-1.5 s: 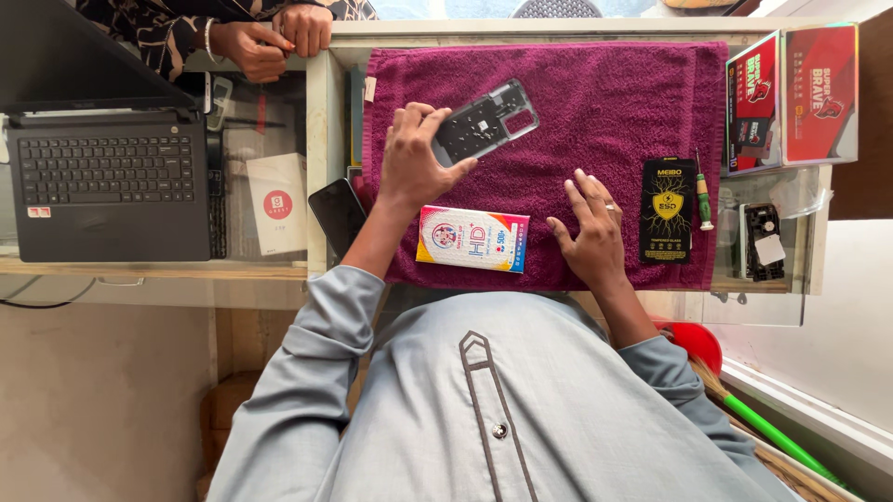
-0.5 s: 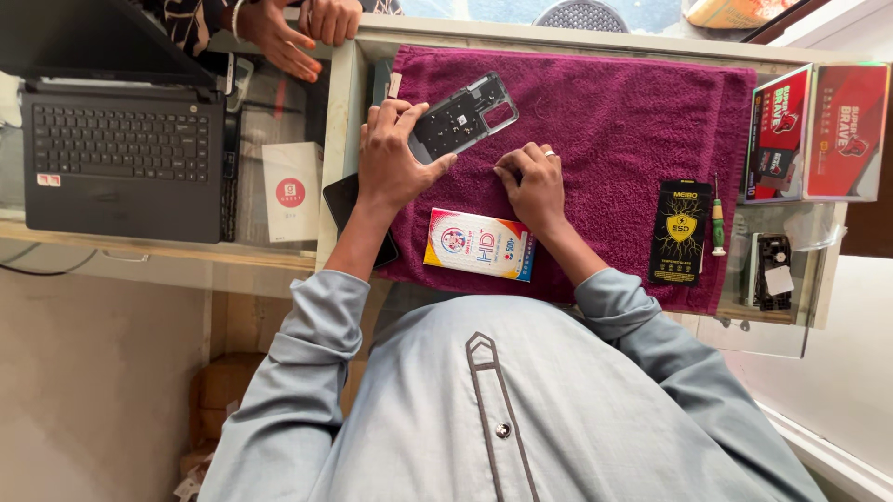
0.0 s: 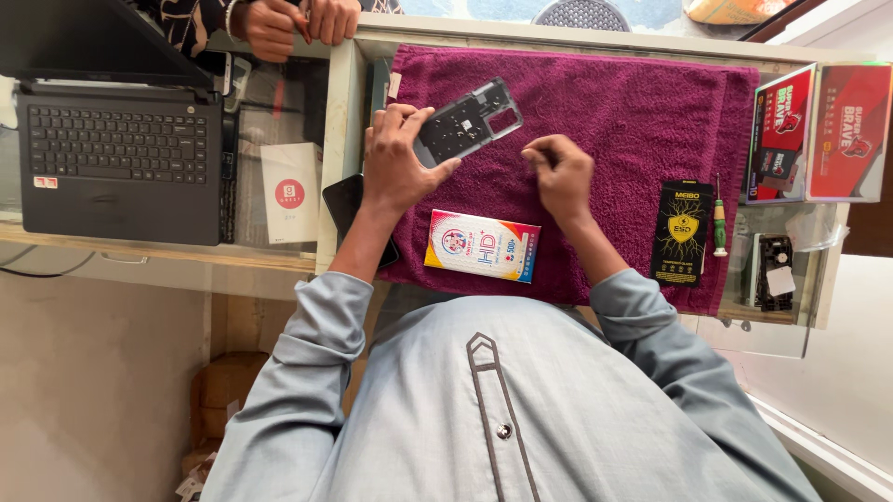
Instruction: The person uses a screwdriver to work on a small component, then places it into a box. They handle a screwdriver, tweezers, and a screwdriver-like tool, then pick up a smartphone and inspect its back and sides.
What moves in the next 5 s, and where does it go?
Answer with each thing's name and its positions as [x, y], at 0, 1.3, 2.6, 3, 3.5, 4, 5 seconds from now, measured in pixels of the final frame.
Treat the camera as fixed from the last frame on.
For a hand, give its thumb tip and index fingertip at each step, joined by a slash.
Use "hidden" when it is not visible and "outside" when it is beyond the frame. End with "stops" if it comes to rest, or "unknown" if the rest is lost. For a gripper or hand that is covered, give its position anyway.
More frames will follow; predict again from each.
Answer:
gray phone frame with screws: [466, 123] [576, 195] [695, 144] [691, 113] [682, 122] [682, 122] [674, 143]
white and multicolor HD box: [483, 245] [483, 245] [491, 237] [490, 233] [502, 198] [469, 204] [584, 170]
left hand: [456, 165]/[428, 112] [550, 223]/[557, 163] [496, 273]/[501, 201] [500, 267]/[491, 201] [516, 236]/[484, 166] [474, 191]/[465, 180] [568, 171]/[571, 167]
right hand: [526, 148]/[530, 148] [567, 235]/[577, 153] [658, 154]/[741, 127] [652, 119]/[735, 96] [645, 131]/[716, 110] [650, 173]/[698, 151] [641, 156]/[717, 126]

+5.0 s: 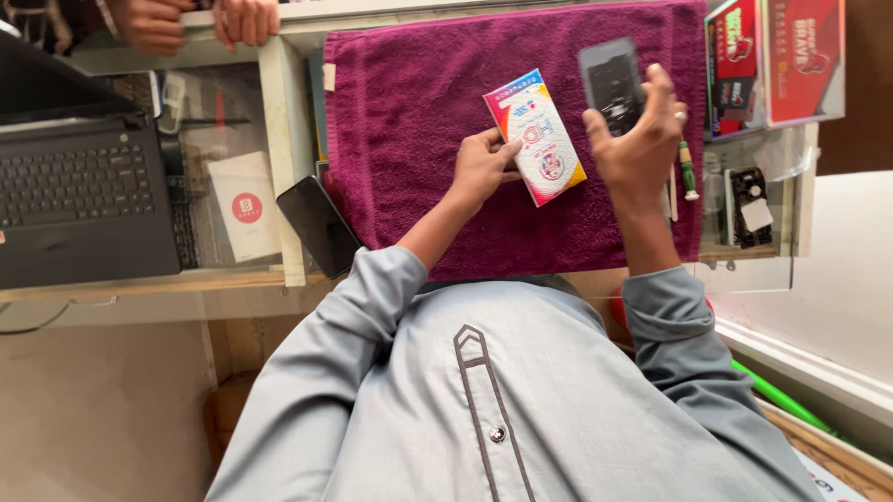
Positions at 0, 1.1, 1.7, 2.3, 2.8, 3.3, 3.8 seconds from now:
gray phone frame with screws: [617, 95] [554, 122] stops
white and multicolor HD box: [534, 138] [554, 118] stops
black and yellow screen protector: hidden [625, 226] [649, 229] [705, 185] [703, 139] [722, 180] [732, 277]
left hand: [518, 141]/[522, 137] [485, 231]/[482, 222] [496, 208]/[484, 206] [560, 105]/[559, 96] [560, 146]/[560, 144] [606, 169]/[610, 178] [630, 219]/[631, 230]
right hand: [586, 115]/[656, 69] [599, 241]/[622, 195] [603, 236]/[639, 190] [650, 178]/[665, 161] [646, 141]/[671, 115] [635, 171]/[642, 165] [651, 248]/[649, 244]

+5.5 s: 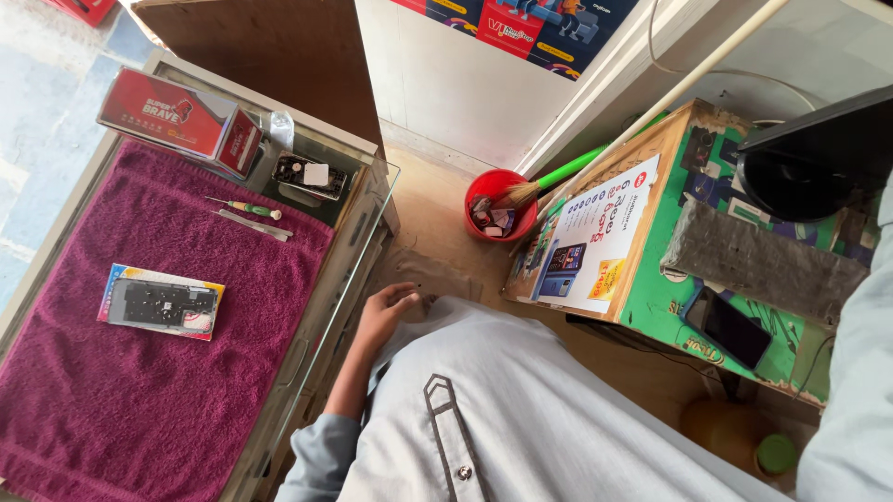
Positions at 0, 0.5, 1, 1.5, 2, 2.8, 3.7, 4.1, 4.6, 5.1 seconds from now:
gray phone frame with screws: [163, 304] [163, 304] [163, 304] [163, 304] [163, 304] [163, 304] [157, 328] [177, 309] [219, 262] [209, 267]
white and multicolor HD box: [160, 301] [160, 301] [160, 301] [160, 301] [160, 301] [160, 301] [153, 325] [173, 306] [217, 259] [213, 261]
left hand: [416, 297]/[412, 286] [404, 299]/[401, 288] [402, 316]/[397, 301] [288, 376]/[282, 352] [200, 433]/[199, 414] [173, 381]/[173, 365] [177, 379]/[157, 367] [173, 381]/[153, 369] [157, 389]/[140, 380] [107, 392]/[98, 391]

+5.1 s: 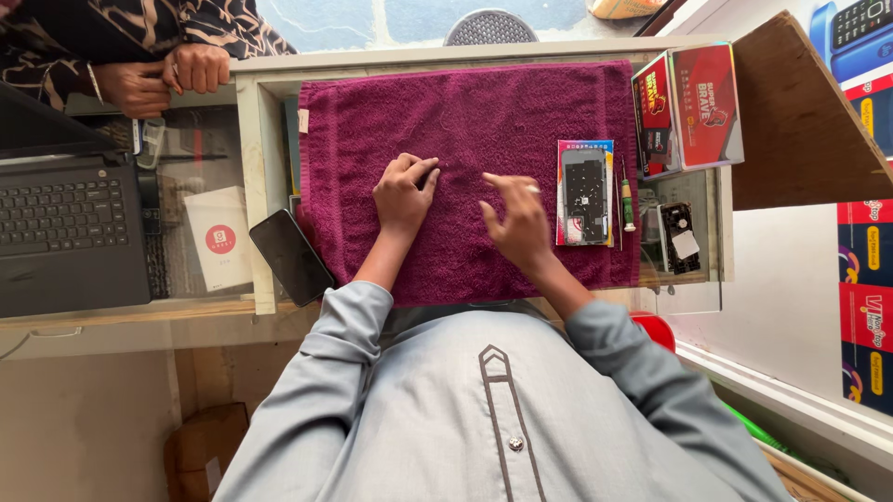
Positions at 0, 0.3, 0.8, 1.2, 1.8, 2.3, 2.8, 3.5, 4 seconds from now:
left hand: [437, 168]/[434, 161] [435, 168]/[430, 167] [426, 161]/[417, 172] [428, 162]/[418, 171] [486, 215]/[496, 225] [537, 245]/[554, 251] [458, 221]/[451, 196] [441, 225]/[407, 184] [442, 224]/[408, 183]
right hand: [484, 202]/[490, 176] [454, 177]/[451, 157] [446, 169]/[447, 162] [460, 149]/[461, 153] [496, 224]/[494, 220] [601, 271]/[597, 281] [777, 262]/[772, 265] [588, 115]/[592, 115] [601, 112]/[601, 111]

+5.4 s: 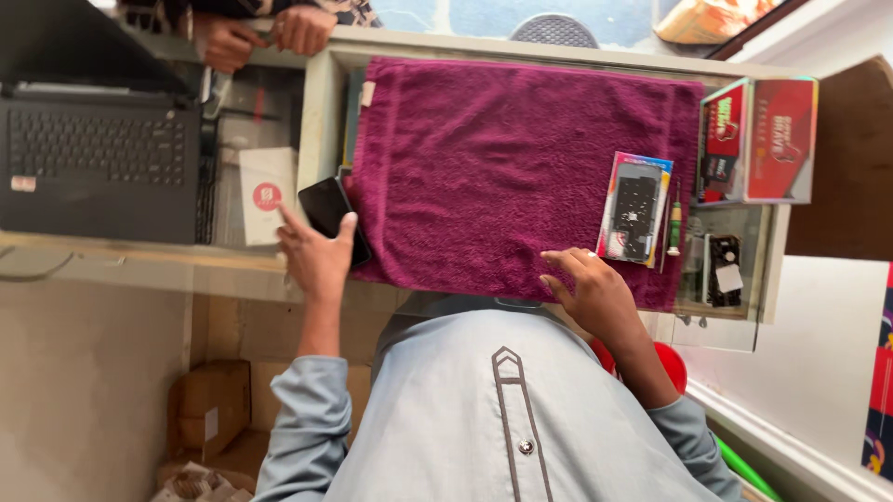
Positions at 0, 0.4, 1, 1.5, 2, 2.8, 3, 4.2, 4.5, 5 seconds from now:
black and blue Vivo smartphone: [333, 220] [331, 222] [328, 222] [469, 209] [468, 202] [435, 185] [422, 176] [402, 169] [451, 161] [443, 193]
black phone case: [333, 223] [329, 223] [324, 222] [461, 211] [449, 199] [403, 180] [384, 171] [304, 164] [366, 157] [412, 120]
left hand: [351, 217]/[274, 202] [357, 221]/[295, 207] [337, 210]/[322, 190] [471, 208]/[453, 172] [433, 200]/[449, 170] [405, 174]/[414, 153] [393, 165]/[404, 147] [410, 210]/[438, 147] [438, 209]/[457, 157] [430, 230]/[440, 189]
right hand: [541, 279]/[545, 256] [512, 275]/[513, 254] [509, 280]/[512, 262] [497, 217]/[476, 201] [473, 236]/[473, 191] [456, 215]/[465, 238] [454, 214]/[460, 238] [406, 236]/[438, 194] [418, 234]/[459, 177] [496, 205]/[565, 122]

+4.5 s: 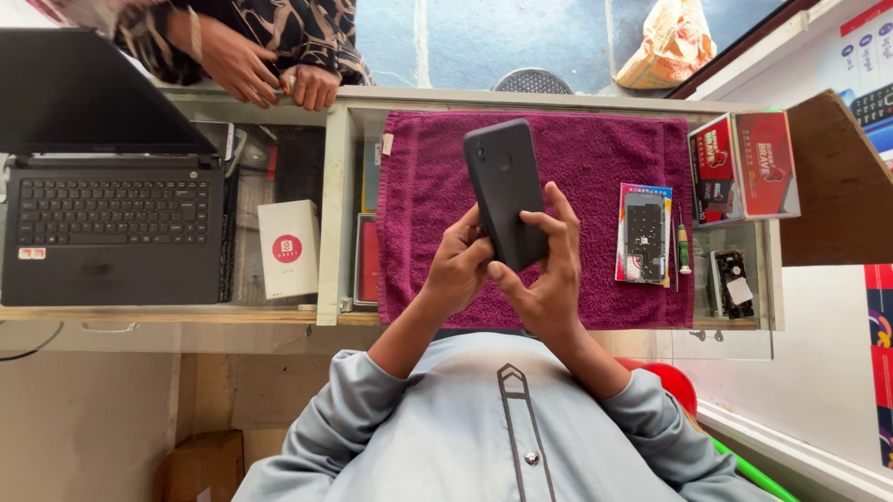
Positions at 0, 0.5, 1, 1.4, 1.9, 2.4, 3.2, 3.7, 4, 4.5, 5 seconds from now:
black and blue Vivo smartphone: [507, 198] [489, 229] [506, 252] [509, 255] [521, 243] [499, 259] [480, 216] [474, 214] [477, 215] [493, 217] [487, 214]
black phone case: [508, 194] [587, 157] [540, 206] stops
left hand: [494, 243]/[506, 194] [484, 265]/[487, 226] [490, 281]/[507, 255] [497, 288]/[508, 268] [523, 275]/[508, 226] [469, 227]/[473, 211] [486, 227]/[482, 209] [490, 226]/[475, 212] [501, 231]/[473, 212] [518, 236]/[479, 210] [513, 231]/[471, 211]
right hand: [490, 268]/[525, 211] [558, 235]/[612, 156] [535, 238]/[538, 193] [501, 220]/[522, 168] [541, 249]/[498, 237] [573, 223]/[499, 245] [512, 257]/[503, 257] [512, 263]/[504, 264] [515, 265]/[508, 264] [518, 266]/[512, 267] [510, 259]/[513, 262]

